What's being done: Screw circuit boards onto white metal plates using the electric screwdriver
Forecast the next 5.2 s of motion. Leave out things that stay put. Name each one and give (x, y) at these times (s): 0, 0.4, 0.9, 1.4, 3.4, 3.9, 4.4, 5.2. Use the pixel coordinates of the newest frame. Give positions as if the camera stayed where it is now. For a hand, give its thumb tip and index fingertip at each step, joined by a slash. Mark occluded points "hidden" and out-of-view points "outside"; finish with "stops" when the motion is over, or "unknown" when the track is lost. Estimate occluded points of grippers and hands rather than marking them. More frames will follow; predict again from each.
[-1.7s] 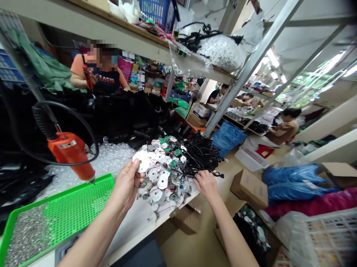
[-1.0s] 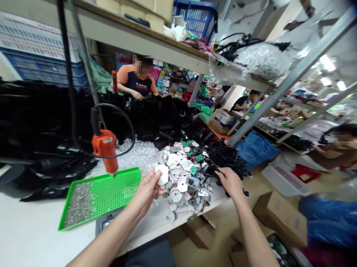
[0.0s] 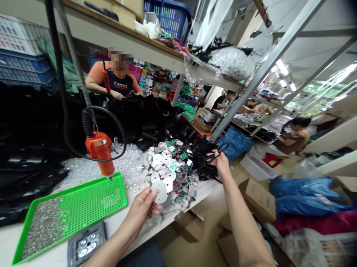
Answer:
white metal plate with wires and black cord: (160, 192) (164, 196) (155, 200) (144, 204) hidden hidden hidden (84, 254)
black square jig: (87, 244) (87, 244) (87, 244) (87, 244) (87, 244) (87, 244) (87, 244) (80, 258)
left hand: (162, 192)/(159, 193) (167, 195)/(166, 199) unknown
right hand: (215, 151)/(211, 152) (208, 160)/(207, 162) unknown

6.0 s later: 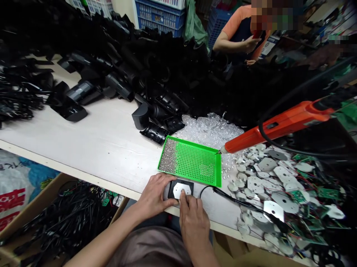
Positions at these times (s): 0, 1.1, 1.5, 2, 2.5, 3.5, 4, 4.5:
left hand: (177, 201)/(176, 180) (181, 188)/(176, 177) (181, 187)/(176, 177) (181, 188)/(176, 177) (180, 188)/(177, 177) (174, 192)/(176, 178) stops
right hand: (185, 204)/(183, 191) (213, 217)/(209, 202) (217, 211)/(208, 208) (217, 232)/(211, 228) (201, 208)/(198, 199) (180, 194)/(178, 186) (181, 194)/(180, 183) (200, 191)/(193, 176)

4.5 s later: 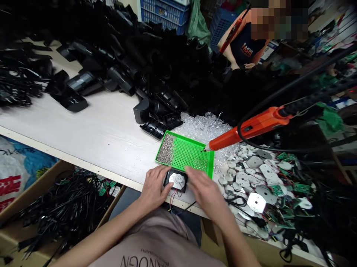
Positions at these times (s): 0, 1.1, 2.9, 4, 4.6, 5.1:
white metal plate with wires and black cord: (177, 181) (187, 181) (186, 180) stops
orange electric screwdriver: (248, 128) (260, 158) hidden (276, 167) (235, 179) (239, 166)
black square jig: (176, 181) (187, 181) (186, 182) stops
left hand: (171, 182)/(172, 168) (186, 181)/(188, 174) (185, 182)/(187, 176) (183, 184)/(185, 175) stops
right hand: (194, 181)/(189, 168) (244, 167)/(233, 149) unknown

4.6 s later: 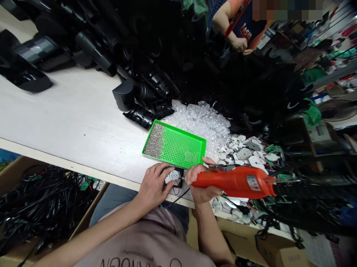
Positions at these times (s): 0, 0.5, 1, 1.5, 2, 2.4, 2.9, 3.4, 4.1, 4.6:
white metal plate with wires and black cord: (173, 177) (173, 176) (173, 177) (175, 180) (177, 182) (177, 183) (176, 183) (176, 182) (179, 183) (180, 183)
orange electric screwdriver: (231, 182) (233, 166) (234, 155) (227, 157) (275, 183) (235, 181) (228, 181) (222, 187) (229, 152) (278, 169)
black square jig: (173, 178) (173, 176) (173, 177) (175, 180) (177, 182) (176, 183) (175, 182) (174, 180) (179, 183) (179, 183)
left hand: (172, 180)/(174, 170) (171, 179)/(174, 170) (167, 179)/(167, 165) (167, 180)/(172, 163) (171, 188)/(172, 169) (173, 189)/(172, 170) (173, 189)/(172, 171) (173, 189)/(171, 171) (175, 193)/(179, 173) (176, 194)/(175, 171)

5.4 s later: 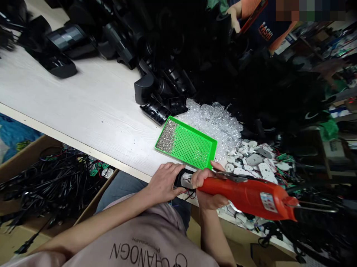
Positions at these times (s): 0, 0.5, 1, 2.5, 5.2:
white metal plate with wires and black cord: (187, 180) (186, 180) (185, 178) (206, 191) hidden
orange electric screwdriver: (245, 197) (238, 203) hidden (225, 138) (225, 138)
black square jig: (184, 180) (183, 180) (183, 178) (194, 177) (186, 178)
left hand: (185, 190)/(186, 167) (184, 189)/(185, 168) (185, 188)/(186, 167) (213, 208)/(210, 178) (179, 184)/(190, 170)
right hand: (229, 205)/(212, 167) (212, 200)/(200, 178) unknown

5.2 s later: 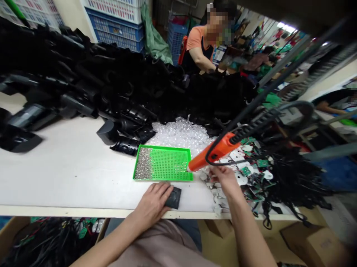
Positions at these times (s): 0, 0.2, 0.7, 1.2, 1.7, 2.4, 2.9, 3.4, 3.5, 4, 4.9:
black square jig: (172, 197) (166, 194) (164, 194) (162, 196) (165, 193) (192, 193) stops
clear plastic lens: (209, 174) (198, 192) (164, 197) (164, 200) (165, 192) hidden hidden hidden (176, 191) stops
green circuit board with wires: hidden hidden hidden hidden hidden (249, 167) (272, 168) (278, 163) (280, 164) (273, 164) (277, 171)
left hand: (168, 206)/(173, 188) (164, 203)/(165, 185) (164, 199)/(167, 192) (159, 206)/(160, 186) (159, 201)/(160, 183) (222, 171)/(227, 167) (224, 175)/(232, 163) (222, 181)/(227, 175) (222, 182)/(227, 171) (218, 181)/(224, 177) (216, 195)/(226, 169)
right hand: (208, 170)/(206, 172) (199, 192)/(196, 190) (166, 200)/(164, 200) (175, 204)/(166, 200) (159, 210)/(161, 196) (264, 180)/(261, 180) (298, 183)/(291, 178) (308, 171)/(303, 165) (311, 175)/(306, 169) (307, 171)/(297, 166) (319, 175)/(305, 172)

